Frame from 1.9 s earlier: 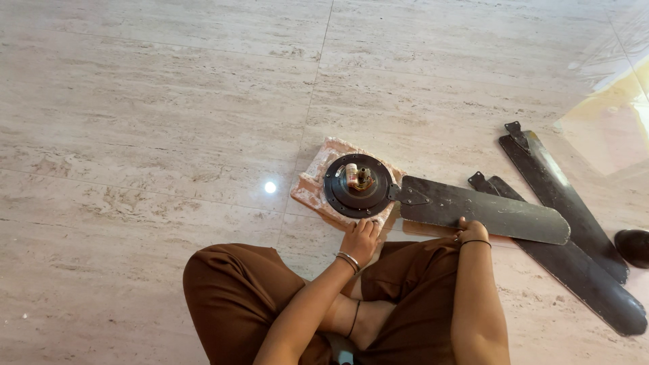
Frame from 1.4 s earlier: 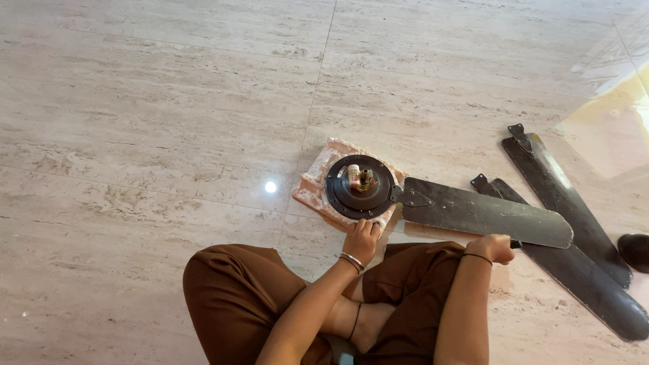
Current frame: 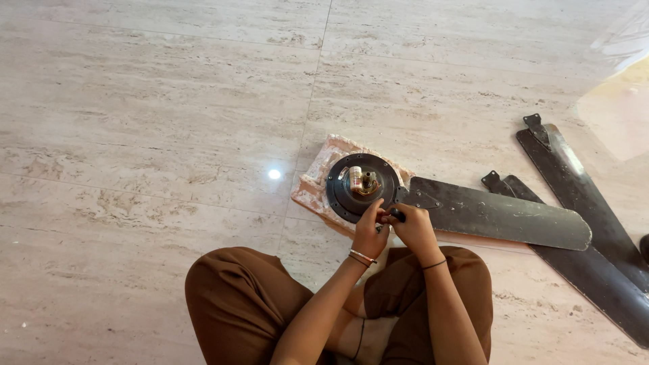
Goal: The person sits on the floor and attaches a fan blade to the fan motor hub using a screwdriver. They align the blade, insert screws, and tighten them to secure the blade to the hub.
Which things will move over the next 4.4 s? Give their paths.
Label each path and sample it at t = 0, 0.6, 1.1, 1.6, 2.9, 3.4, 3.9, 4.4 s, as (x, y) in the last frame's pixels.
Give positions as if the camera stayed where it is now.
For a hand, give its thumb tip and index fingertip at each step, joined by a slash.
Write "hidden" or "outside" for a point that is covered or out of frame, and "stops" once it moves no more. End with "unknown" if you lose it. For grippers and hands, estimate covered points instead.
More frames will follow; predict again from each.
black-handled screwdriver: (396, 215) (409, 194) (412, 189) (412, 188) (405, 190) (416, 200) stops
left hand: (386, 221)/(382, 199) (377, 238)/(378, 237) (379, 240)/(380, 237) (380, 242)/(380, 238) (378, 237)/(379, 235) (378, 236)/(378, 232) (379, 238)/(381, 234) (381, 245)/(381, 239)
right hand: (389, 216)/(388, 206) (405, 195)/(403, 191) (404, 191)/(410, 189) (401, 196)/(409, 197) (399, 188)/(404, 184) (408, 195)/(410, 192) stops

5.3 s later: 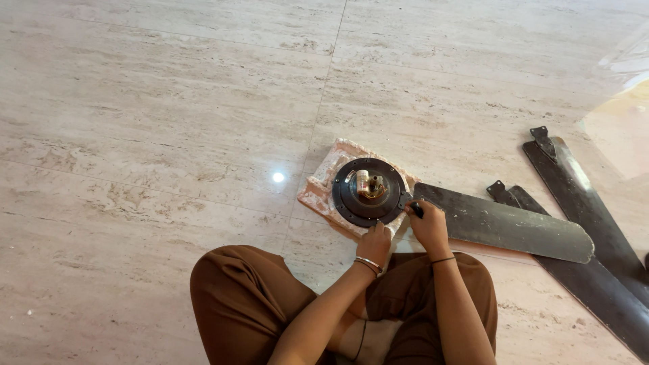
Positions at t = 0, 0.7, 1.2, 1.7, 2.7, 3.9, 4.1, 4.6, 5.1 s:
black-handled screwdriver: (416, 209) (401, 223) (420, 204) (414, 206) (411, 204) (426, 178) (426, 180) (427, 188) (425, 194)
left hand: (383, 239)/(384, 235) (388, 231)/(387, 229) (401, 240)/(400, 238) (423, 240)/(431, 241) (417, 239)/(424, 233) (385, 227)/(386, 224) (392, 237)/(401, 220) (392, 233)/(400, 217) (391, 230)/(396, 212)
right hand: (406, 206)/(407, 202) (392, 228)/(394, 223) (409, 208)/(410, 203) (403, 212)/(406, 208) (401, 213)/(407, 211) (419, 178)/(435, 169) (424, 179)/(432, 170) (427, 191)/(433, 180) (423, 194)/(432, 186)

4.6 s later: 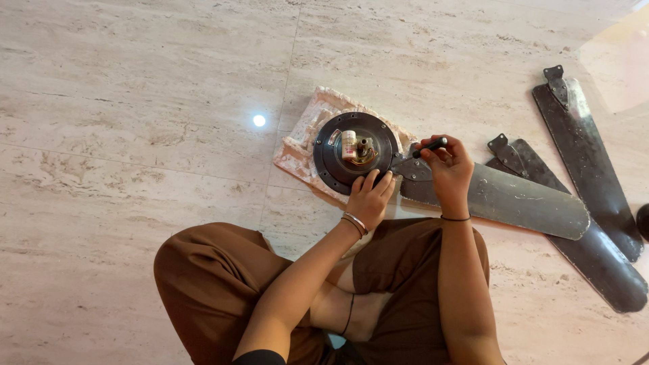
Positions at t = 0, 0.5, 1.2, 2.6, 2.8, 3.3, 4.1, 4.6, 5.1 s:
black-handled screwdriver: (425, 149) (423, 155) (422, 158) (412, 165) (414, 161) (423, 166) stops
left hand: (382, 197)/(392, 180) (382, 195)/(387, 175) (374, 198)/(383, 176) (375, 188)/(379, 171) (398, 166)/(397, 151) (426, 155)/(420, 156) (416, 160)/(418, 157) (421, 163)/(418, 161) (422, 163)/(416, 159)
right hand: (425, 152)/(433, 139) (420, 155)/(431, 146) (419, 158)/(430, 150) (417, 158)/(420, 145) (420, 160)/(419, 145) (422, 164)/(425, 146) (416, 162)/(423, 146) (416, 161)/(420, 156) (420, 158)/(420, 158)

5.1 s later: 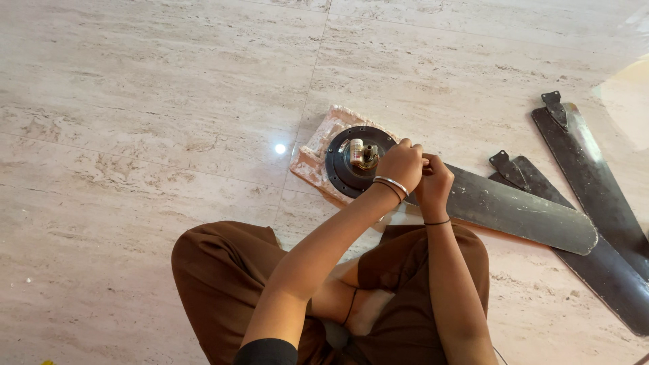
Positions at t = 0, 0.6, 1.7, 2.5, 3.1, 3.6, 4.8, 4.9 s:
left hand: (421, 161)/(415, 158) (419, 158)/(415, 159) (416, 160)/(419, 157) (419, 165)/(422, 161) (419, 164)/(417, 156) (417, 170)/(425, 160) (380, 213)/(379, 205) (377, 215)/(377, 206)
right hand: (420, 158)/(420, 158) (414, 160)/(418, 157) (407, 163)/(412, 159) (408, 166)/(414, 163) (413, 165)/(418, 168) (411, 170)/(413, 170) (418, 162)/(420, 158) (420, 165)/(423, 160)

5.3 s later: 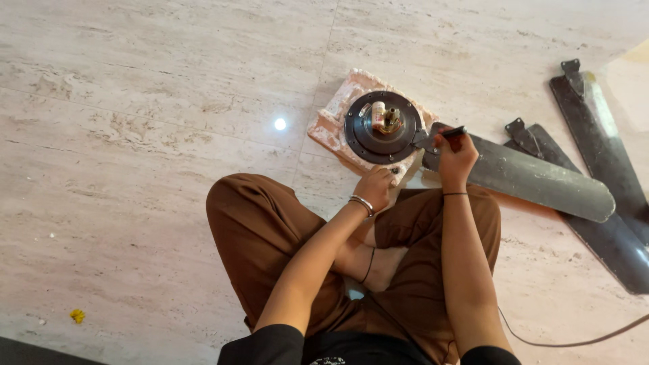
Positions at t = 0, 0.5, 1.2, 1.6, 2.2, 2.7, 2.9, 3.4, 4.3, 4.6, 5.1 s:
black-handled screwdriver: (447, 135) (445, 133) (447, 128) (440, 121) (426, 127) (426, 125) (426, 125) (427, 123) (416, 127) (421, 126) (422, 128)
black fan blade: (517, 173) (517, 173) (514, 132) stops
left hand: (386, 187)/(391, 184) (342, 155)/(341, 143) (368, 179)/(372, 170) (387, 193)/(396, 180) (389, 189)/(398, 176) (387, 188)/(399, 172) (386, 189)/(399, 174) (384, 192)/(396, 175) (382, 190)/(394, 173) (383, 189)/(394, 172) (385, 185)/(392, 172)
right hand: (439, 136)/(442, 131) (436, 135)/(440, 130) (440, 129)/(443, 124) (430, 122)/(448, 96) (439, 127)/(444, 130) (424, 135)/(432, 138) (429, 126)/(433, 131) (429, 120)/(445, 123) (416, 132)/(427, 128) (430, 131)/(435, 133) (421, 126)/(429, 133)

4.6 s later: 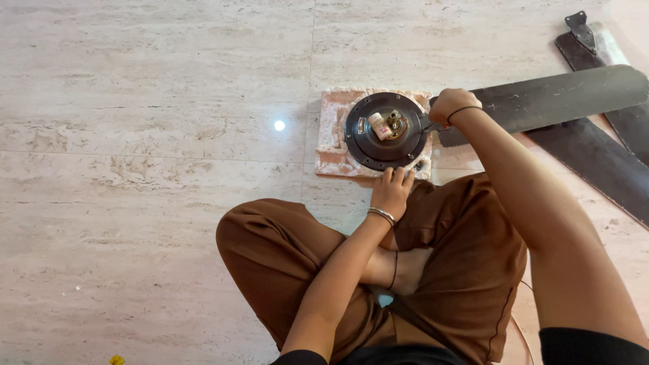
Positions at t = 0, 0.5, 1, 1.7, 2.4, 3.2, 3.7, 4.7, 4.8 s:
black-handled screwdriver: (432, 117) (433, 118) (430, 123) (425, 129) (429, 129) (437, 120) (455, 110) (460, 124) (458, 123)
left hand: (402, 189)/(411, 171) (404, 186)/(409, 171) (392, 158)/(395, 145) (413, 150)/(410, 136) (410, 151)/(408, 138) (425, 135)/(428, 129) (420, 134)/(421, 124) (404, 196)/(406, 188) (401, 195)/(405, 188)
right hand: (442, 120)/(448, 122) (432, 117)/(441, 123) (429, 112)/(440, 121) (424, 123)/(434, 132) (430, 125)/(440, 132) (421, 120)/(430, 117) (451, 115)/(453, 104) (457, 123)/(464, 113) (455, 123)/(463, 108)

